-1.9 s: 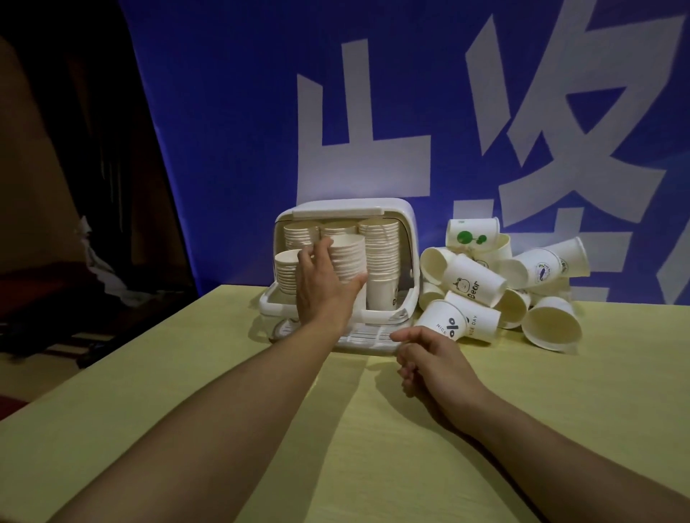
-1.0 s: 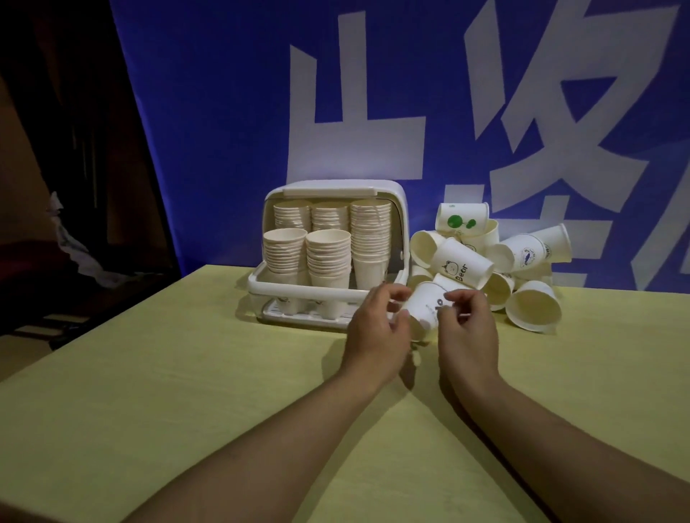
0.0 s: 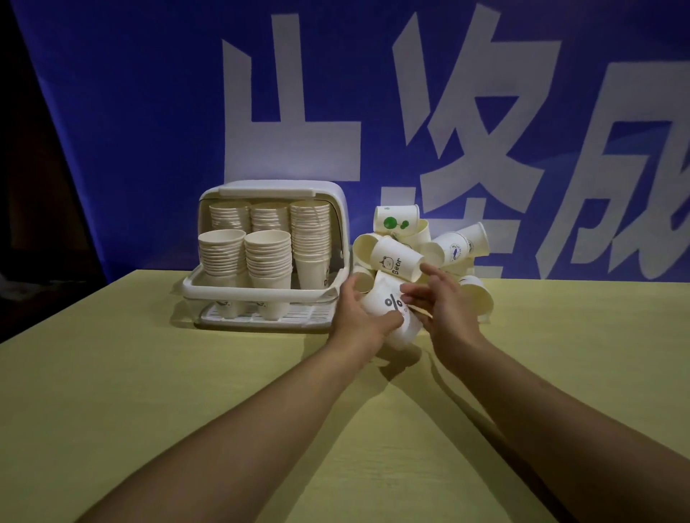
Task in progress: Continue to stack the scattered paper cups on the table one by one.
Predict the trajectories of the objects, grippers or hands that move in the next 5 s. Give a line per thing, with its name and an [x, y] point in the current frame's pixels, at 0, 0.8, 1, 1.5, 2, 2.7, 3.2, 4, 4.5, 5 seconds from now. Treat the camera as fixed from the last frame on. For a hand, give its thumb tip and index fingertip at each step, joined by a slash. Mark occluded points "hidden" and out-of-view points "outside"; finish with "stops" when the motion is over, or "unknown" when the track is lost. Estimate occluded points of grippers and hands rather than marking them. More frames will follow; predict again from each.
paper cup with percent sign: [390, 310] [415, 317] [409, 309] [424, 318] [429, 324] [401, 310] [391, 309] [424, 335] [410, 322] [412, 324]
paper cup with round blue logo: [477, 297] [477, 297] [453, 300] [460, 289] [462, 280] [401, 286] [378, 278] hidden hidden hidden
white paper cup with blue print: [443, 250] [443, 250] [443, 250] [443, 250] [443, 250] [443, 250] [434, 252] [442, 285] [413, 290] [417, 291]
paper cup with blue whale logo: [472, 240] [472, 240] [472, 240] [472, 240] [472, 240] [472, 240] [472, 240] [472, 240] [472, 240] [477, 289]
left hand: [398, 311]/[359, 267] [440, 332]/[406, 276] [434, 325]/[395, 270] [443, 337]/[420, 269] [438, 344]/[430, 273] [428, 314]/[392, 271] [413, 302]/[378, 271] [451, 343]/[416, 272] [436, 326]/[404, 281] [439, 328]/[409, 280]
right hand: [427, 280]/[419, 266] [452, 305]/[468, 262] [439, 309]/[447, 283] [488, 275]/[495, 265] [448, 289]/[477, 260] [441, 283]/[441, 257] [434, 277]/[423, 236] [448, 291]/[467, 261] [468, 309]/[471, 277] [468, 307]/[472, 266]

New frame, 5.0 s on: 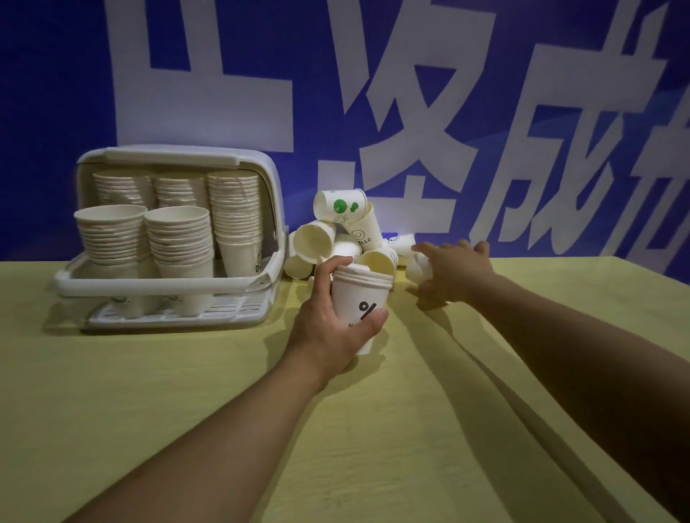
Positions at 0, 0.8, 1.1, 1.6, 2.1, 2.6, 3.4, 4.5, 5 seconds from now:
paper cup with percent sign: [359, 310] [384, 329] [374, 323] [280, 276] [267, 276] [382, 329] [287, 282] [314, 292] [301, 284]
paper cup with blue whale logo: [422, 269] [409, 251] [381, 269] [271, 238] [253, 239] hidden hidden hidden hidden
paper cup with percent sign: [345, 284] [345, 284] [345, 284] [345, 284] [317, 305] [464, 235] [261, 248] hidden hidden
paper cup with deer drawing: [343, 245] [343, 245] [343, 245] [343, 245] [343, 245] [343, 245] [341, 283] [304, 249] [284, 240]
left hand: [388, 312]/[354, 261] [414, 342]/[387, 261] [404, 328]/[356, 247] [312, 266]/[248, 238] [298, 265]/[229, 237] [410, 343]/[380, 257] [316, 274]/[248, 241] [345, 290]/[284, 229] [331, 280]/[266, 232]
right hand: [412, 287]/[415, 245] [425, 252]/[435, 249] [402, 271]/[403, 241] [375, 313]/[367, 269] [344, 322]/[319, 262] [424, 249]/[481, 203] [344, 305]/[328, 259] [353, 241]/[345, 235] [333, 225]/[323, 186]

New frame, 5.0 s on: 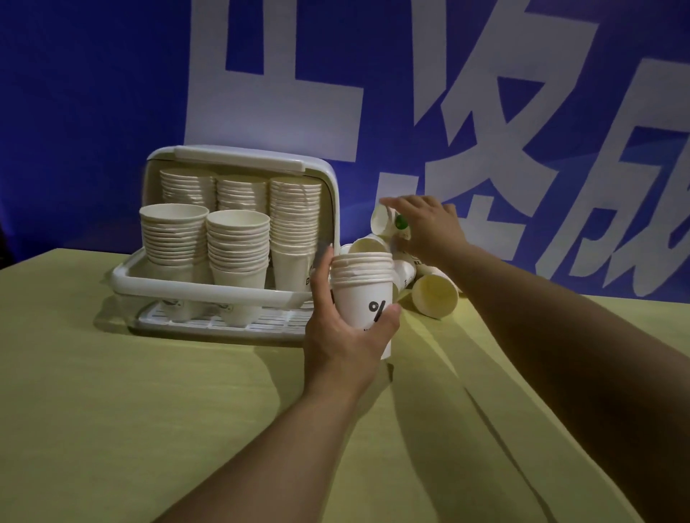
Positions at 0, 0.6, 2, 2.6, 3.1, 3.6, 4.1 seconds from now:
paper cup with percent sign: [363, 307] [426, 344] [383, 320] [376, 311] [420, 332] [383, 317] [383, 317]
paper cup with green dots: [390, 220] [449, 201] [388, 263] [378, 258] hidden hidden hidden
smiley HELLO paper cup: [424, 248] [424, 248] [424, 248] [415, 237] [465, 225] [388, 255] [388, 255]
left hand: [396, 306]/[331, 246] [456, 366]/[425, 270] [418, 316]/[358, 247] [407, 310]/[347, 250] [455, 346]/[410, 257] [412, 313]/[354, 247] [411, 312]/[356, 249]
right hand: [390, 242]/[384, 199] [434, 227]/[477, 139] [445, 283]/[454, 244] [406, 255]/[423, 216] [472, 216]/[502, 179] [439, 271]/[440, 245] [436, 284]/[458, 260]

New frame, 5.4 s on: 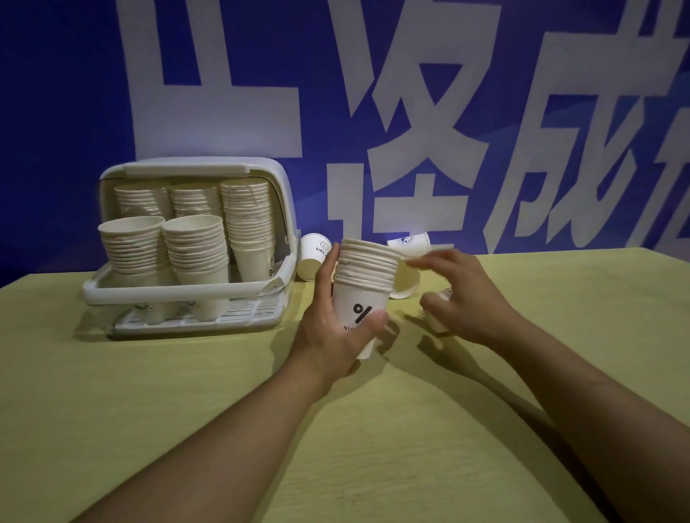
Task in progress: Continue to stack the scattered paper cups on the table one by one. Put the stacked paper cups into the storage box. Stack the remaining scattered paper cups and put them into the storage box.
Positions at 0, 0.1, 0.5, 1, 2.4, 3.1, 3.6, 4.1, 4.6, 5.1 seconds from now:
paper cup with percent sign: [359, 311] [354, 309] [362, 314] [371, 321] [253, 257] [253, 277] stops
paper cup with smiley face: [438, 313] [442, 299] [460, 253] [401, 237] [241, 184] [249, 227] stops
paper cup with blue whale logo: [402, 278] [402, 278] [402, 278] [402, 278] [402, 278] [402, 278] [347, 276] [345, 263] [334, 307] [335, 300]
left hand: [386, 312]/[340, 239] [382, 308]/[334, 238] [389, 319]/[350, 243] [401, 331]/[368, 251] [267, 228]/[218, 180] [292, 257]/[288, 241] [320, 288]/[324, 274] [322, 292]/[306, 256] [355, 307]/[323, 257] [350, 302]/[317, 259]
right hand: [414, 290]/[405, 258] [422, 312]/[415, 278] [440, 259]/[466, 196] [415, 246]/[430, 218] [323, 294]/[318, 279] [333, 288]/[322, 275] [364, 299]/[348, 249] [340, 266]/[351, 233] [385, 254]/[382, 252] [408, 266]/[404, 238]

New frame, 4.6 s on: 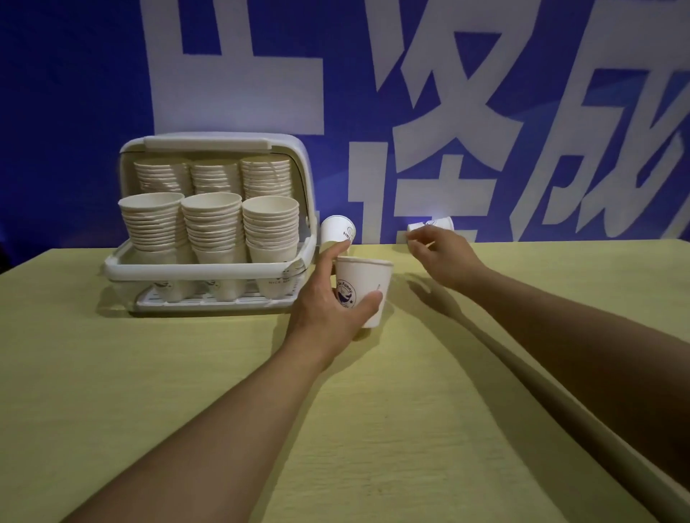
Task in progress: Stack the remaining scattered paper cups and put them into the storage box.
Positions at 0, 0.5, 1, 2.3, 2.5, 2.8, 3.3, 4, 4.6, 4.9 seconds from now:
paper cup with blue whale logo: [361, 291] [365, 278] [386, 308] [131, 159] [144, 171] [157, 204] hidden hidden hidden hidden
paper cup with blue whale logo: [433, 228] [427, 236] [410, 212] [133, 128] [143, 146] [154, 196] hidden hidden hidden hidden
white paper cup with black lettering: [336, 234] [336, 234] [336, 234] [336, 234] [336, 234] [336, 234] [335, 238] [275, 150] [174, 172] [178, 190]
left hand: [379, 292]/[348, 240] [374, 287]/[341, 241] [399, 311]/[373, 245] [148, 165]/[118, 127] [153, 175]/[135, 148] [173, 216]/[152, 183] [174, 221]/[155, 194] [178, 229]/[155, 189] [174, 235]/[152, 191] [181, 241]/[149, 181]
right hand: [409, 238]/[405, 236] [429, 252]/[427, 223] [405, 231]/[422, 176] [268, 199]/[277, 174] [281, 203]/[288, 180] [337, 215]/[350, 200] [317, 233]/[342, 215] [265, 175]/[312, 115] [192, 192]/[211, 149] [214, 216]/[232, 173]

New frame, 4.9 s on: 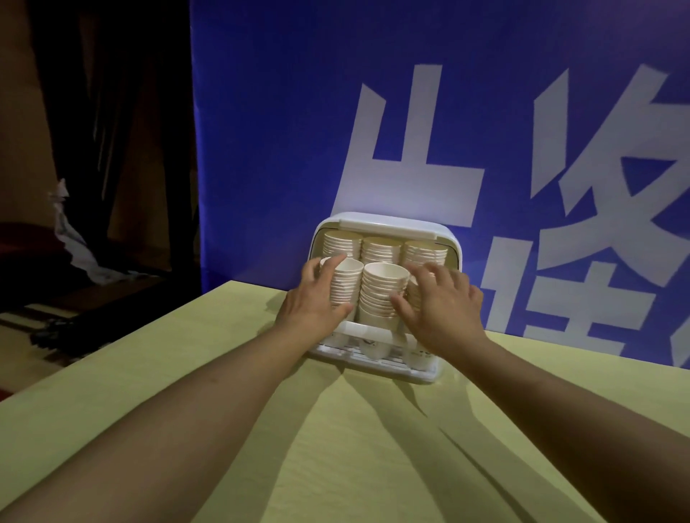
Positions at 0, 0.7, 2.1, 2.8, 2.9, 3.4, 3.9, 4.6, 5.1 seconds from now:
paper cup with percent sign: [418, 354] [412, 326] [425, 327] [414, 322] [411, 323] [411, 326] [417, 326] stops
clear storage box lid with white handle: [387, 230] [387, 230] [382, 248] [382, 247] [382, 246] [381, 247] [381, 248] [380, 271] [378, 267]
left hand: [353, 302]/[341, 252] [378, 311]/[360, 263] [337, 280]/[327, 231] [345, 271]/[325, 234] [343, 270]/[325, 234] [361, 287]/[324, 235] [377, 291]/[322, 236] [353, 290]/[328, 257] [348, 270]/[335, 252]
right hand: [392, 290]/[407, 257] [407, 319]/[422, 276] [423, 304]/[447, 262] [427, 291]/[435, 283] [422, 295]/[431, 285] [416, 300]/[433, 272] [423, 294]/[426, 269] [422, 308]/[443, 271] [422, 298]/[457, 264]

